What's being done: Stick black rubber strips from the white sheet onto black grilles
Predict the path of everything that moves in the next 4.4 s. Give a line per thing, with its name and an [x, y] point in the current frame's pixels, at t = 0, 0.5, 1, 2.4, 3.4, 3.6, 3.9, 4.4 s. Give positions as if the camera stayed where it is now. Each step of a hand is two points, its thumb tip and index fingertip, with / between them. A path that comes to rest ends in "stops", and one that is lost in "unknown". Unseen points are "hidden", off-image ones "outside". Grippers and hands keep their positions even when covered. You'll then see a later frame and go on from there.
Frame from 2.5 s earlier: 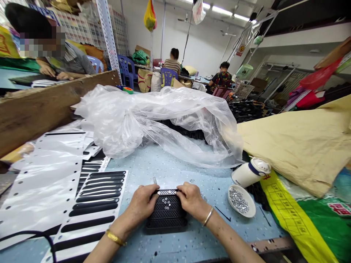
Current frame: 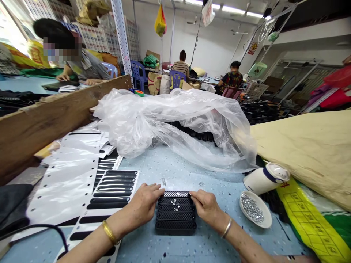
left hand: [156, 198]/[169, 195] [169, 200]/[172, 205] [158, 204]/[170, 198] [147, 213]/[167, 200] [139, 226]/[162, 201] [145, 218]/[163, 200] [147, 213]/[163, 200] [150, 208]/[163, 202]
right hand: [193, 197]/[188, 197] [184, 195]/[182, 200] [188, 202]/[182, 201] [204, 207]/[192, 205] [203, 210]/[190, 206] [203, 211]/[190, 204] [198, 204]/[192, 208] [197, 202]/[190, 201]

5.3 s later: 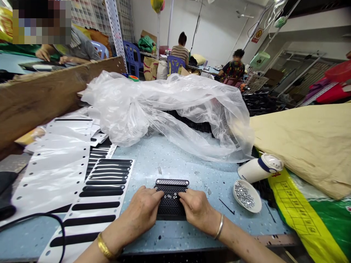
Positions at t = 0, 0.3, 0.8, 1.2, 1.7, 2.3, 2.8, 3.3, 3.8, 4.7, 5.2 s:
small silver nut: [164, 194] [165, 197] [164, 196] [162, 196] [157, 198] [157, 195] [157, 196] hidden hidden [158, 193] [158, 194]
small silver nut: [179, 194] [179, 197] [179, 197] [188, 196] [188, 197] [188, 197] [188, 196] hidden hidden [189, 195] [189, 195]
left hand: [156, 200]/[166, 197] [153, 207]/[167, 200] [150, 206]/[165, 199] [148, 205]/[163, 198] [140, 208]/[158, 199] [146, 202]/[160, 196] [140, 206]/[159, 199] [163, 199]/[165, 206] [150, 209]/[160, 200] [154, 196]/[153, 203] [157, 192]/[156, 201]
right hand: [183, 198]/[178, 199] [186, 203]/[178, 199] [188, 207]/[177, 198] [195, 205]/[187, 198] [196, 208]/[187, 198] [195, 207]/[186, 198] [194, 203]/[186, 198] [178, 195]/[175, 200] [178, 203]/[174, 200] [187, 210]/[181, 209] [188, 209]/[182, 208]

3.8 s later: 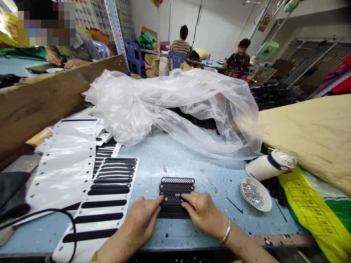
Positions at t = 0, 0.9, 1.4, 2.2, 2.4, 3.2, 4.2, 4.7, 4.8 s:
left hand: [156, 207]/[166, 198] [160, 194]/[159, 201] [163, 191]/[162, 199] [151, 202]/[166, 194] [150, 201]/[165, 196] [147, 199]/[166, 192] [146, 214]/[167, 200] stops
right hand: [185, 201]/[180, 198] [194, 208]/[187, 207] [195, 207]/[188, 206] [195, 207]/[188, 206] [196, 207]/[188, 205] [196, 207]/[188, 204] [202, 213]/[194, 202] [208, 210]/[194, 203] [208, 209]/[195, 203]

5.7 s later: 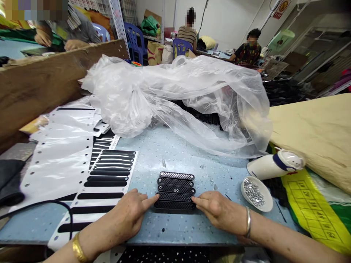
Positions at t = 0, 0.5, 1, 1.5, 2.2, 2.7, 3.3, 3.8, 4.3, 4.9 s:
left hand: [138, 208]/[161, 197] [138, 207]/[162, 198] [133, 200]/[160, 200] [154, 199]/[159, 204] [156, 199]/[161, 199] [160, 195]/[155, 198] [160, 196]/[157, 199] [159, 197]/[157, 198] [157, 196]/[157, 200] [172, 191]/[172, 198]
right hand: [200, 206]/[192, 204] [203, 208]/[189, 199] [203, 209]/[190, 200] [199, 208]/[189, 201] [199, 207]/[189, 201] [198, 207]/[190, 201] [199, 206]/[190, 201] [199, 206]/[190, 200] [198, 206]/[190, 201] [182, 189]/[180, 196]

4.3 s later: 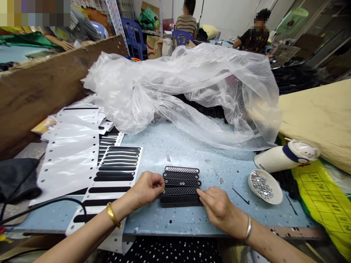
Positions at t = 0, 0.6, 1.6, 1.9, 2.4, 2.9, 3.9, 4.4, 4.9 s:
small silver nut: [180, 183] hidden [167, 197] [167, 198] [167, 198] [167, 197] [168, 198] [163, 201] [162, 199]
small silver nut: [183, 183] [183, 183] [183, 183] [183, 183] [192, 199] [200, 198] stops
left hand: [163, 190]/[163, 193] [177, 184]/[177, 191] [164, 202]/[168, 198] [160, 203]/[166, 196] [157, 207]/[170, 199] [157, 207]/[170, 198] [158, 207]/[170, 198] [151, 215]/[167, 202] [158, 205]/[168, 199]
right hand: [204, 199]/[195, 194] [187, 182]/[185, 189] [206, 199]/[197, 194] [206, 200]/[197, 195] [204, 211]/[191, 200] [206, 206]/[196, 201] [209, 200]/[200, 195] [209, 213]/[196, 200] [203, 204]/[200, 201]

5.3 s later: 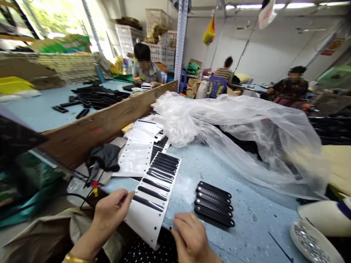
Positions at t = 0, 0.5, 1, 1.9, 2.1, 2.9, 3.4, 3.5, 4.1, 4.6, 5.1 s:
white sheet of black rubber strips: [154, 192] [150, 212] [142, 176] [169, 208] [170, 210] [166, 198] [167, 185] stops
black rubber strip: [147, 203] [149, 223] [142, 179] [165, 217] [167, 217] [207, 183] [197, 230] [201, 229] [211, 230] [233, 222] [212, 219]
left hand: [133, 193]/[126, 204] [147, 240]/[153, 231] [130, 194]/[133, 180] [160, 222]/[164, 218] [161, 218]/[164, 216] [153, 196]/[154, 180] [198, 226]/[196, 232] [203, 221]/[199, 230] [207, 222]/[203, 231] [197, 209]/[199, 203] [195, 212]/[196, 205]
right hand: [177, 228]/[170, 224] [166, 235]/[165, 232] [182, 213]/[176, 203] [163, 221]/[162, 208] [164, 221]/[162, 210] [201, 191]/[200, 183] [199, 234]/[196, 231] [206, 234]/[203, 225] [223, 235]/[219, 232] [238, 223]/[236, 220] [230, 225]/[225, 217]

